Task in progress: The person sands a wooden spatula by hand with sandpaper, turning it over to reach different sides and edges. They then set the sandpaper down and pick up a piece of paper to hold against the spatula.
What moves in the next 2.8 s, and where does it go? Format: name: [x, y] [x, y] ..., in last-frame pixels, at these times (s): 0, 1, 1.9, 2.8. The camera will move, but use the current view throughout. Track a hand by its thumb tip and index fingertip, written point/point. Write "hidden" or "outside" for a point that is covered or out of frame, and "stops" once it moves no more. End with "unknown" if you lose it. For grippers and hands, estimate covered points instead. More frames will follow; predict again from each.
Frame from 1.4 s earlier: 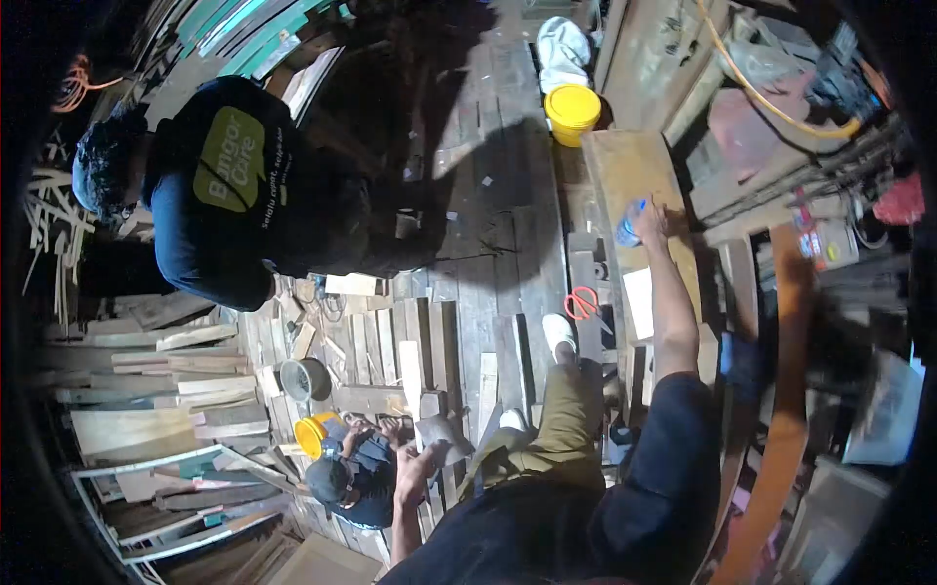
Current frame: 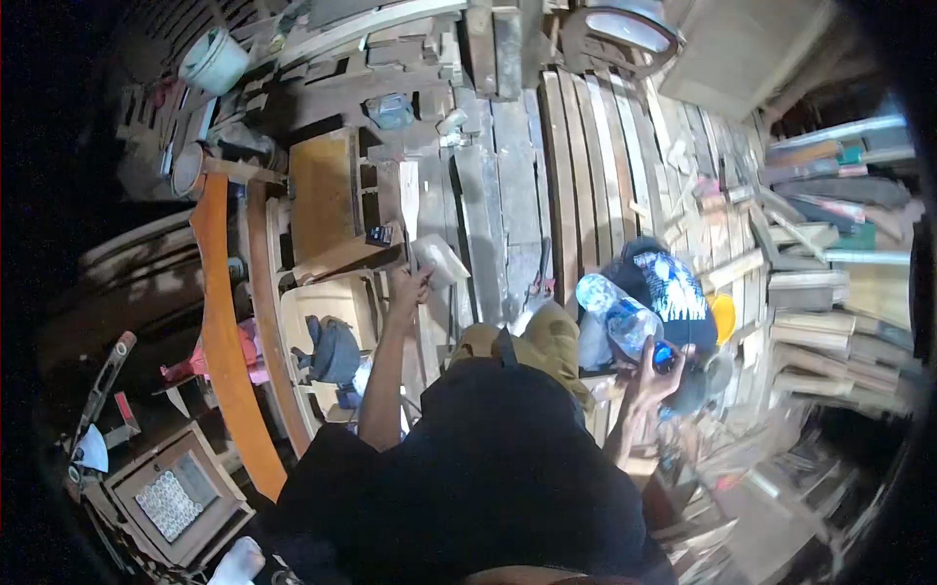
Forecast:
clear plastic water bottle with blue cap: [622, 317] [531, 5] outside [502, 8]
wooden spatula: [441, 260] [404, 55] [444, 80] [489, 122]
piece of sandpaper: hidden [433, 65] [484, 68] [519, 97]
left hand: [432, 266]/[428, 271] [435, 65]/[436, 75] [490, 66]/[483, 73] [523, 96]/[528, 98]
right hand: [653, 338]/[661, 344] outside outside outside

